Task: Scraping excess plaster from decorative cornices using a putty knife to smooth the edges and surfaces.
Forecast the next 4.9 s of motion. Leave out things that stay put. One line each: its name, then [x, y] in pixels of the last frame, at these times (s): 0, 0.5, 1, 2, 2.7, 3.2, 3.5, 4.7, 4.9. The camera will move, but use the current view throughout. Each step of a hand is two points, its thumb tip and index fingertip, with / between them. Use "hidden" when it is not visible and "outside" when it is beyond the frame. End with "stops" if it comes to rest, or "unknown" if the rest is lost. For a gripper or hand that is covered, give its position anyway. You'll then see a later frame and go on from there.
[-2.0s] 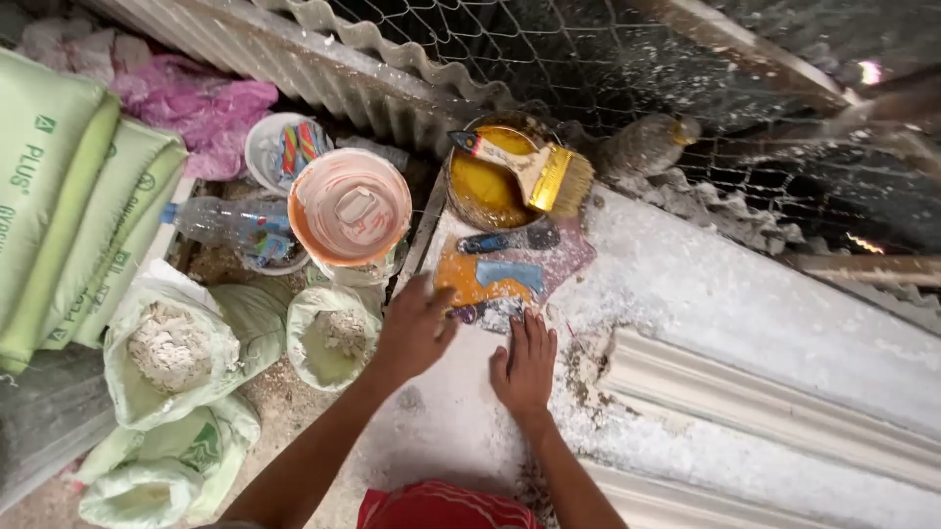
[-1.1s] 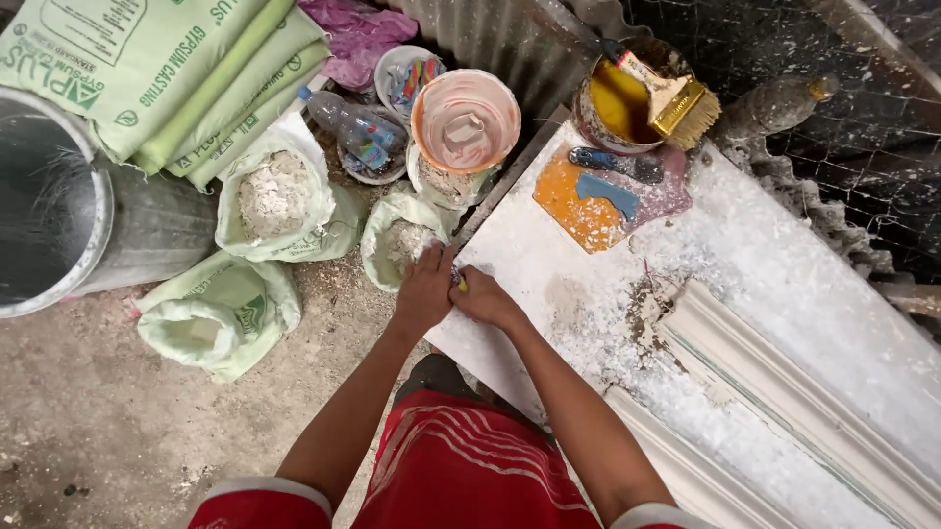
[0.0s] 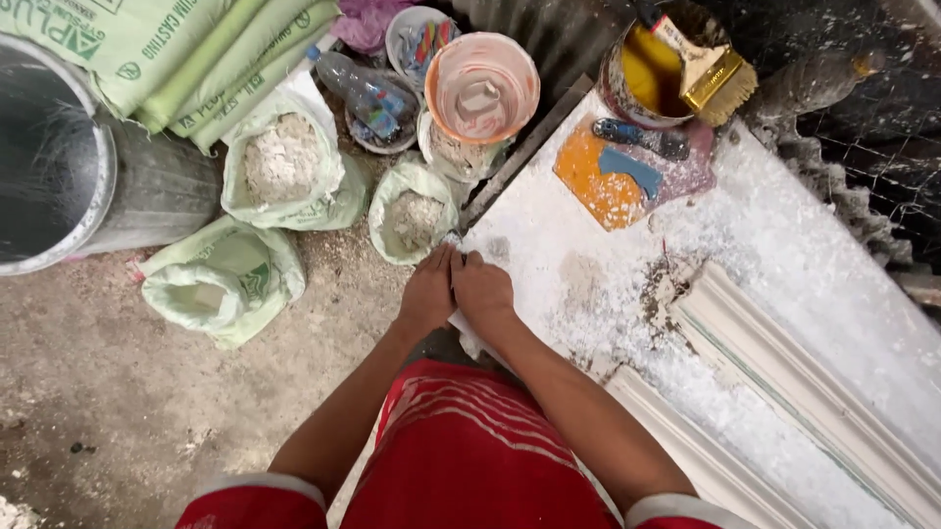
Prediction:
putty knife with purple and yellow handle: [454, 257] [579, 322] [533, 343] [582, 434] [591, 419] [594, 427] [597, 418] [598, 415] [598, 409]
left hand: [459, 281]/[457, 251] [544, 343]/[531, 290] [527, 359]/[532, 338] [569, 454]/[585, 423] [581, 446]/[582, 426] [579, 452]/[589, 425] [588, 442]/[591, 418] [580, 440]/[587, 421] [579, 434]/[588, 413]
right hand: [466, 280]/[459, 256] [587, 345]/[601, 330] [615, 398]/[608, 387] [628, 387]/[620, 392] [637, 385]/[625, 371] [637, 397]/[630, 376] [632, 389]/[622, 376] stops

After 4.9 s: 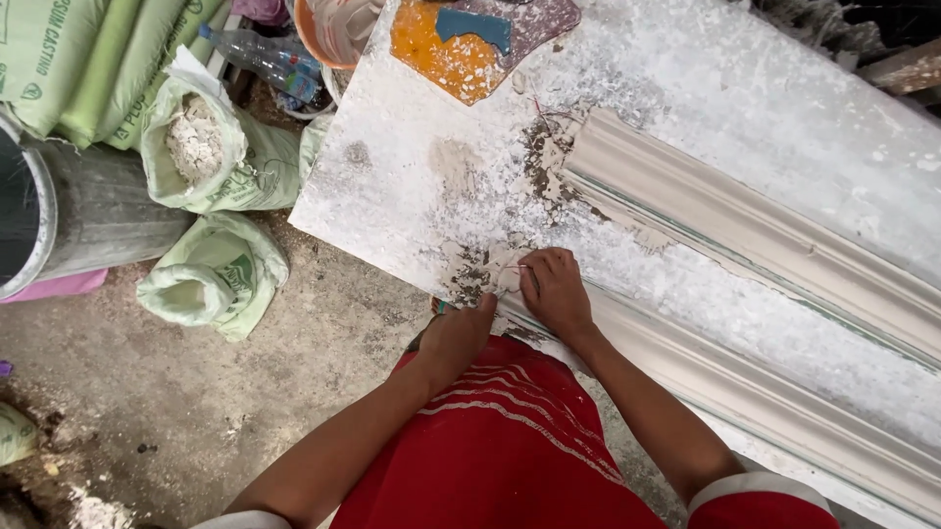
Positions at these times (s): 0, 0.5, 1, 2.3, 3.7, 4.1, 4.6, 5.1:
putty knife with purple and yellow handle: [487, 298] [489, 302] [480, 307] [493, 288] [485, 286] [488, 289] [515, 270] [473, 269]
left hand: [471, 328]/[483, 306] [477, 331]/[488, 303] [465, 334]/[482, 307] [484, 304]/[488, 292] [496, 291]/[496, 280] [472, 321]/[479, 286] [508, 285]/[507, 286] [505, 267]/[498, 245]
right hand: [521, 269]/[520, 264] [520, 269]/[520, 265] [520, 274]/[522, 268] [519, 275]/[529, 273] [534, 276]/[548, 301] stops

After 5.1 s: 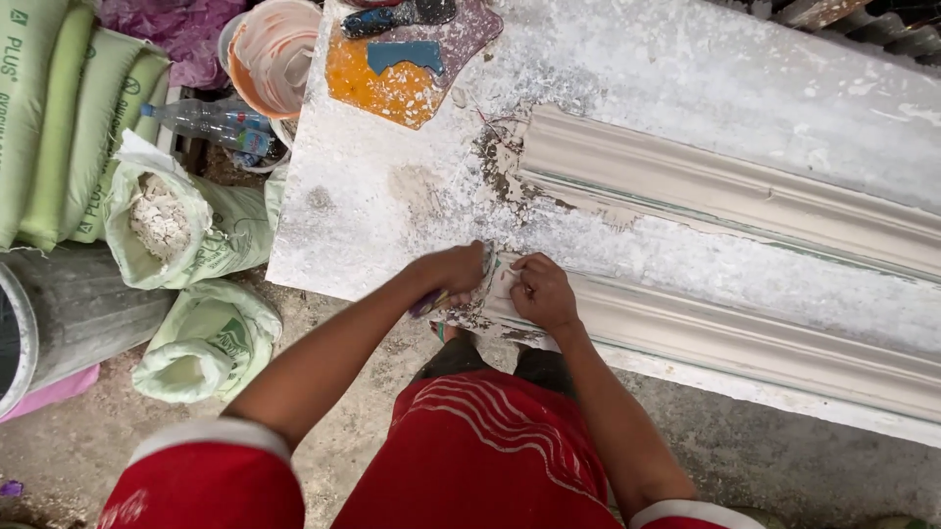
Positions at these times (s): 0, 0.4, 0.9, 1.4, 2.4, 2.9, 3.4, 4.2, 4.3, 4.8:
putty knife with purple and yellow handle: [456, 285] [484, 305] [503, 300] [555, 288] [502, 194] [500, 202] [509, 186] [509, 183] [509, 179] [500, 189]
left hand: [486, 277]/[476, 257] [472, 336]/[477, 324] [511, 293]/[500, 275] [568, 294]/[549, 275] [513, 210]/[514, 194] [503, 214]/[508, 193] [510, 204]/[513, 189] [505, 214]/[510, 187] [508, 211]/[511, 187] [495, 211]/[500, 186]
right hand: [516, 282]/[532, 298] [520, 285]/[536, 300] [595, 335]/[578, 317] [647, 309]/[629, 292] [496, 136]/[499, 148] [547, 119]/[545, 129] [534, 108]/[518, 112] [539, 110]/[527, 115] [538, 104]/[524, 111] [530, 119]/[521, 118]

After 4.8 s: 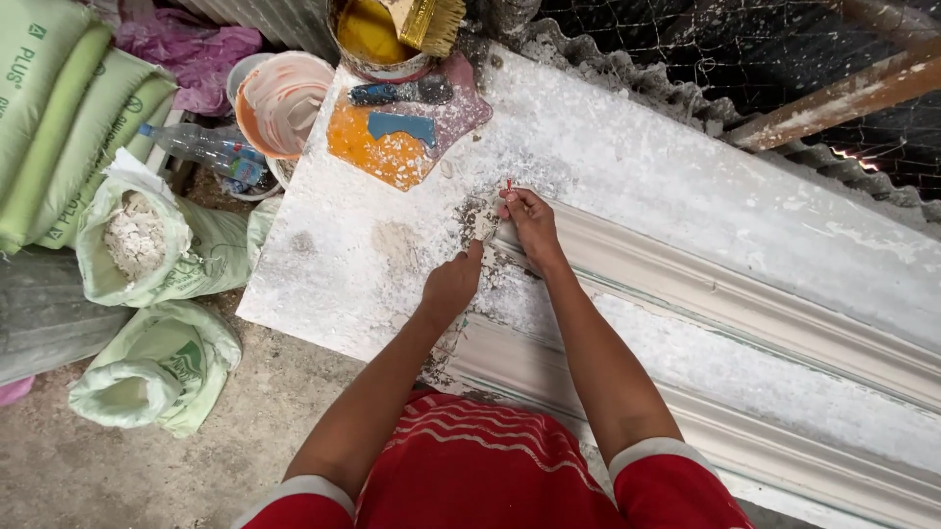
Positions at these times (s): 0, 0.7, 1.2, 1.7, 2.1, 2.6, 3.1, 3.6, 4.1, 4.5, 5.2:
putty knife with purple and yellow handle: [475, 250] [484, 238] [486, 227] [500, 214] [487, 209] [466, 205] [568, 241] [619, 241] [555, 207] [578, 211] [589, 206]
left hand: [468, 270]/[475, 247] [484, 264]/[486, 248] [472, 245]/[476, 222] [491, 230]/[496, 218] [508, 210]/[501, 208] [480, 210]/[496, 202] [560, 234]/[544, 210] [599, 248]/[599, 229] [526, 210]/[534, 198] [553, 216]/[559, 207] [579, 219]/[554, 190]
right hand: [508, 193]/[500, 189] [538, 200]/[546, 203] [527, 213]/[540, 215] [548, 205]/[551, 223] [546, 205]/[546, 221] [542, 209]/[540, 213] [584, 281]/[593, 244] [636, 255]/[619, 235] [580, 212]/[557, 198] [605, 216]/[582, 201] [600, 227]/[603, 214]

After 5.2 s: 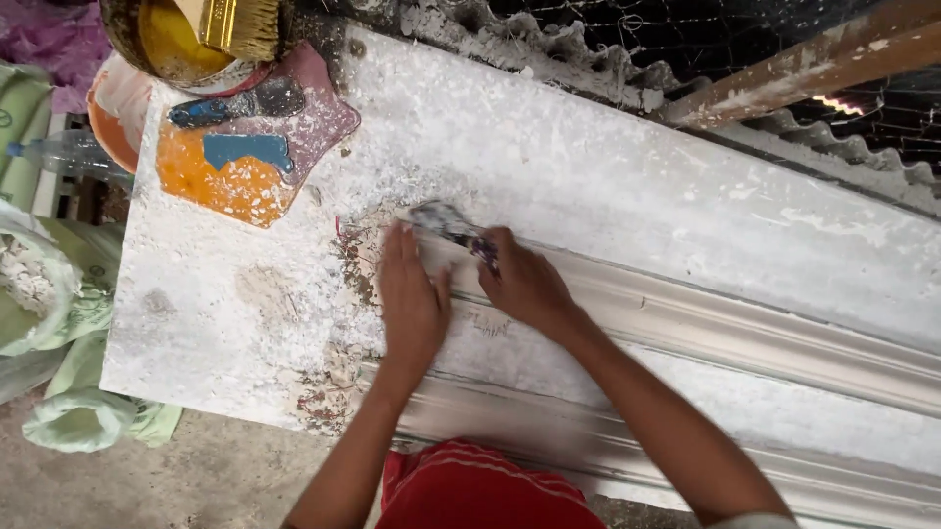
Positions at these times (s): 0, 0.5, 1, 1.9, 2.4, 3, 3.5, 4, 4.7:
putty knife with purple and yellow handle: [465, 238] [442, 251] [515, 249] [704, 294] [678, 300] [911, 339] outside outside outside
left hand: [444, 264]/[411, 228] [442, 254]/[463, 245] [543, 274]/[544, 250] [707, 302]/[729, 299] [676, 308]/[698, 298] [909, 357]/[915, 351] outside outside outside
right hand: [477, 265]/[485, 244] [692, 383]/[730, 358] [724, 406]/[749, 383] [726, 407]/[758, 383] [729, 439]/[759, 408] outside [933, 524]/outside outside outside

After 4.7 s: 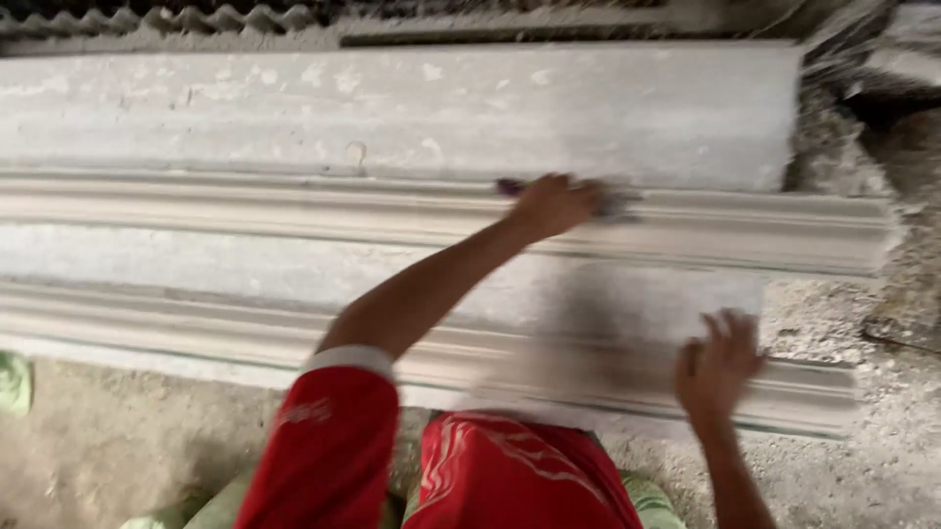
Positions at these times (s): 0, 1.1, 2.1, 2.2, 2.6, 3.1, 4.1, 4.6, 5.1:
putty knife with purple and yellow handle: [570, 198] [702, 188] [820, 207] [651, 277] [457, 381] [748, 419] [899, 293] [940, 284] outside
left hand: [583, 207]/[594, 198] [724, 190]/[720, 197] [844, 217]/[805, 235] [667, 262]/[638, 301] [456, 371]/[467, 356] [653, 333]/[653, 336] [695, 210]/[684, 182] [691, 209]/[691, 182] [692, 210]/[692, 184]
right hand: [696, 339]/[706, 312] [755, 324]/[770, 305] [782, 327]/[779, 315] [782, 329]/[780, 316] [649, 363]/[659, 346] [736, 424]/[747, 390] [910, 312]/[889, 304] outside/[939, 288] outside

